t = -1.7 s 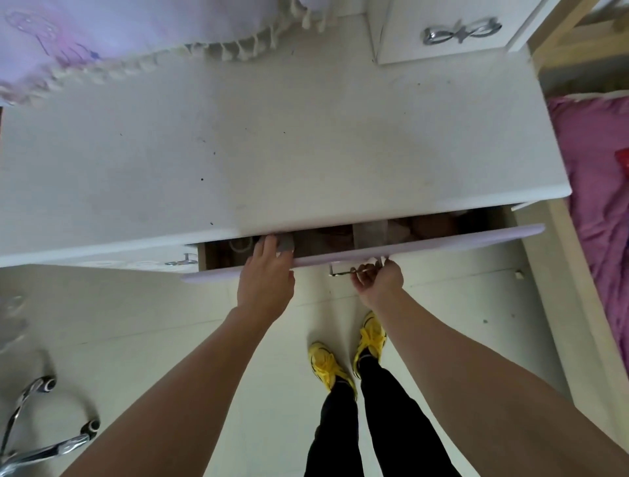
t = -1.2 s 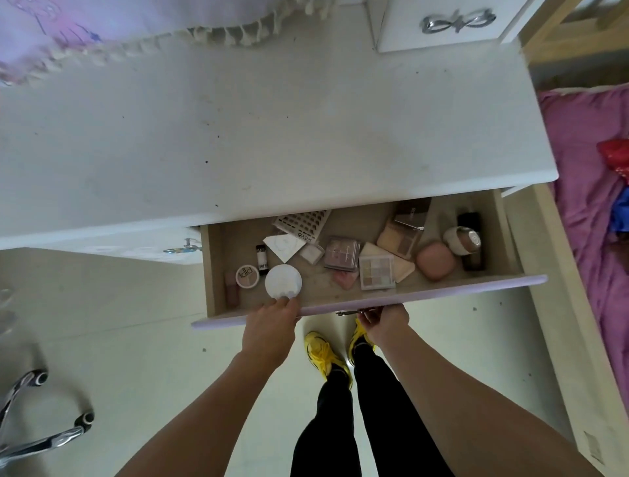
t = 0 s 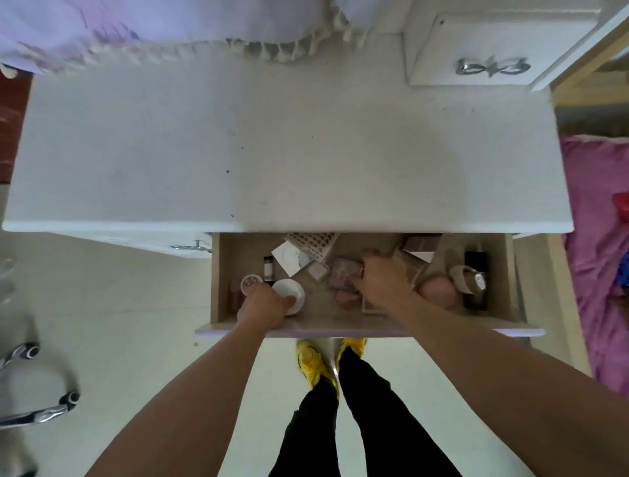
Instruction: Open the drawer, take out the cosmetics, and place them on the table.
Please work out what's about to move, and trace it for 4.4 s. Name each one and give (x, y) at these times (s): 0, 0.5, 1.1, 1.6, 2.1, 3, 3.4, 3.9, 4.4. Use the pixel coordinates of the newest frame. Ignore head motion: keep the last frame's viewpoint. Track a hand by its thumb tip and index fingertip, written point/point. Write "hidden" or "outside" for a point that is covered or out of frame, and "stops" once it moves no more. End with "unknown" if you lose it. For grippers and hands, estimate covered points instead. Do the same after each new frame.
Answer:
round white powder jar: (289, 295) (301, 299) (253, 275) (124, 174) (61, 88) hidden hidden (68, 73) (68, 73)
nine-pan eyeshadow palette: (344, 274) (339, 279) (343, 280) (237, 173) (127, 86) (123, 70) (135, 82) stops
small square mauve blush: (347, 269) (342, 270) (341, 254) (245, 140) (141, 64) (178, 72) (174, 83) (173, 76) (173, 76)
left hand: (294, 297)/(265, 292) (307, 306)/(276, 281) (261, 275)/(244, 263) (126, 168)/(112, 165) (54, 83)/(45, 76) (103, 90)/(101, 63) (99, 83)/(121, 75) (124, 99)/(139, 93) (232, 265)/(231, 267)
right hand: (347, 276)/(358, 260) (330, 284)/(342, 267) (334, 258)/(347, 259) (227, 140)/(243, 145) (120, 59)/(133, 66) (158, 61)/(192, 60) (162, 75)/(190, 70) (190, 89)/(208, 88) (300, 270)/(303, 265)

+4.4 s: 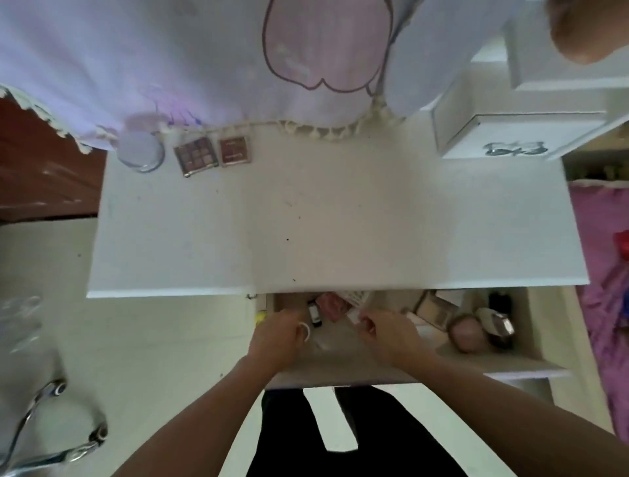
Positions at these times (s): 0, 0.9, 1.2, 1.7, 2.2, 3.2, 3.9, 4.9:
small white jar with patterned lid: (303, 331) (320, 338) (327, 340) (310, 326) (228, 289) (140, 189) stops
false eyelash tray: (358, 298) (351, 304) (369, 311) (376, 314) (322, 301) (273, 165) stops
small vial with black cap: (314, 313) (314, 313) (314, 313) (314, 313) (314, 313) (314, 313) (314, 313) (289, 307)
tiny clear square case: (354, 316) (354, 316) (354, 316) (354, 316) (354, 316) (354, 316) (354, 316) (366, 323)
left hand: (299, 326)/(297, 327) (313, 339)/(313, 322) (327, 339)/(322, 330) (317, 326)/(310, 325) (237, 292)/(238, 283) (140, 191)/(136, 186) (258, 299)/(260, 296) (302, 317)/(299, 305)
right hand: (359, 329)/(359, 321) (362, 328)/(364, 296) (357, 318)/(381, 289) (375, 310)/(398, 292) (335, 286)/(344, 258) (285, 156)/(305, 154) (326, 273)/(326, 266) (357, 333)/(370, 312)

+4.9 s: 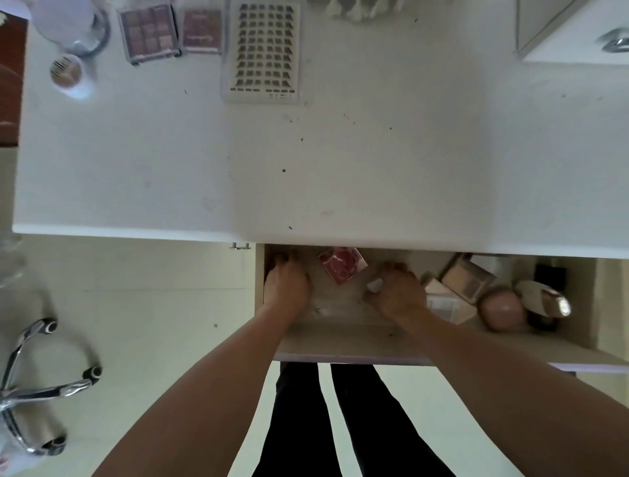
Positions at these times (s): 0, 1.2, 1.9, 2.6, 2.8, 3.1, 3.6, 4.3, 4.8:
small vial with black cap: (281, 259) hidden hidden hidden hidden hidden (143, 110) (140, 83) (114, 55)
pink lip gloss tube: hidden hidden (183, 136) (185, 90) (188, 90) (191, 91) (179, 107) (188, 81) (188, 77)
square mirrored compact: (343, 264) (348, 301) (330, 80) (326, 29) (342, 26) stops
tiny clear square case: (375, 285) hidden hidden hidden (357, 47) (334, 90) stops
left hand: (297, 271)/(294, 257) (294, 304)/(285, 299) (181, 139)/(170, 151) (183, 97)/(171, 101) (185, 98)/(170, 98) (187, 92)/(174, 97) (123, 102)/(142, 98) (123, 74)/(106, 62) (130, 61)/(122, 44)
right hand: (363, 295)/(382, 272) (343, 323)/(364, 290) (318, 119)/(355, 65) (323, 49)/(331, 18) (369, 33)/(372, 21) (341, 73)/(326, 59) (224, 62)/(220, 60) (173, 62)/(181, 36) (252, 54)/(262, 40)

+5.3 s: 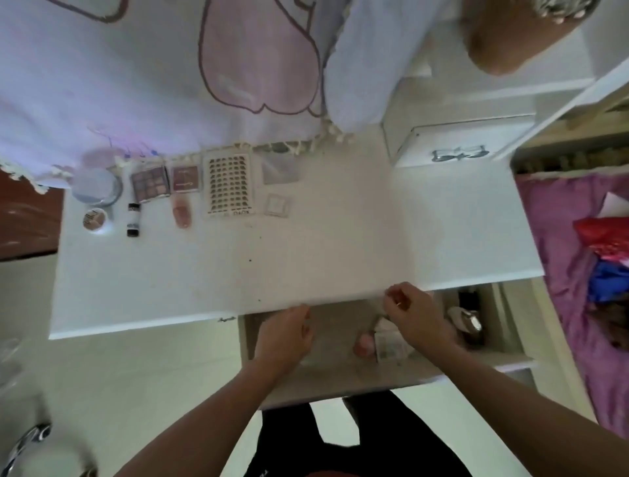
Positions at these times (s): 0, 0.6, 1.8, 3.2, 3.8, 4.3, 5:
coral pink blush case: (365, 344) (371, 346) (318, 247) (324, 169) stops
clear palette with pale shades: (391, 346) (391, 343) (370, 184) (358, 165) stops
long peach case: (385, 326) (385, 326) (385, 326) (385, 326) (410, 347) (409, 343) (387, 264)
white bottle with metallic cap: (465, 321) (465, 321) (465, 321) hidden (460, 320) (481, 306) (426, 171)
left hand: (310, 322)/(308, 315) (375, 345)/(374, 331) (306, 249)/(306, 241) (412, 337)/(402, 326) (400, 345)/(391, 332) (401, 351)/(392, 340) (384, 267)/(378, 263)
right hand: (382, 298)/(385, 297) (397, 342)/(393, 323) (374, 184)/(376, 188) (464, 315)/(468, 311) (464, 327)/(457, 312) (484, 319)/(476, 294) (430, 180)/(432, 165)

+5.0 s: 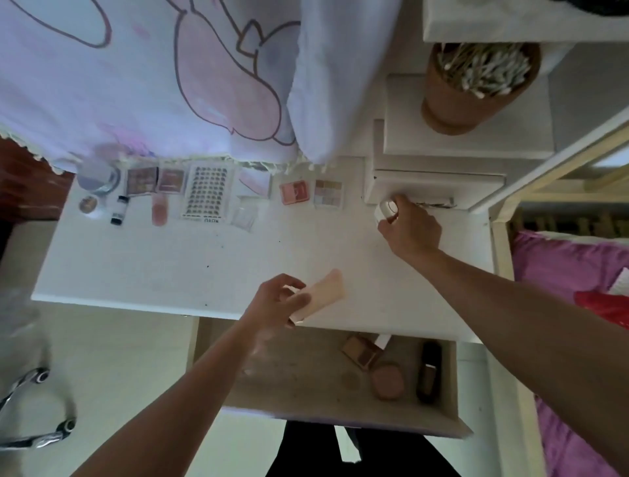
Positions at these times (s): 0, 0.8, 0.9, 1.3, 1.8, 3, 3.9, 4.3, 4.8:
long peach case: (318, 295) (353, 218) stops
rounded pink cushion compact: (387, 381) (387, 381) (387, 381) (387, 381) (388, 380) (439, 235) (449, 223) stops
tan four-pan palette: (361, 351) (361, 351) (361, 351) (361, 351) (368, 354) (337, 364) (415, 253) stops
left hand: (308, 297)/(306, 292) (350, 234)/(336, 238) (351, 245)/(337, 247) (355, 346)/(354, 350) (371, 355)/(356, 336) (327, 358)/(326, 348) (399, 258)/(399, 252) (375, 325)/(377, 323) (375, 336)/(371, 337)
right hand: (385, 220)/(393, 205) (383, 229)/(398, 198) (397, 238)/(413, 209) (421, 370)/(423, 363) (386, 384)/(388, 358) (450, 230)/(448, 230) (471, 286)/(477, 277) (420, 369)/(421, 367) (426, 363)/(422, 344)

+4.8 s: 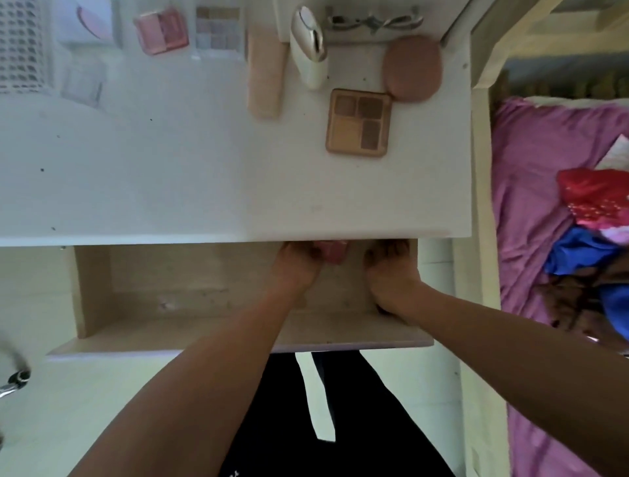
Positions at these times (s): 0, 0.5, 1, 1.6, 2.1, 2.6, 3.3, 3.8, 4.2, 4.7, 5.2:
wooden drawer with lilac front: (246, 295) (246, 295) (246, 295) (246, 295) (246, 295) (246, 295) (246, 295) (246, 295) (255, 288) (240, 282) (240, 259)
foundation bottle with black cap: (384, 279) (380, 285) (382, 291) (401, 235) (283, 93) (206, 44) stops
rectangular mirrored palette: (331, 251) (352, 252) (345, 256) (310, 271) (255, 263) (177, 221) (213, 142) stops
left hand: (319, 248)/(316, 249) (344, 240)/(336, 227) (344, 237)/(348, 238) (302, 280)/(300, 266) (249, 280)/(237, 276) (168, 233)/(171, 231) (196, 163)/(177, 151) (83, 319)/(87, 312) (131, 363)/(130, 341) (92, 323)/(97, 316) (95, 277)/(58, 295)
right hand: (382, 272)/(379, 251) (387, 281)/(374, 254) (382, 305)/(382, 288) (420, 237)/(423, 213) (266, 99)/(274, 64) (191, 51)/(194, 23) (291, 191)/(291, 149) (268, 341)/(278, 314) (278, 339)/(287, 334) (267, 324)/(279, 317) (317, 277)/(354, 292)

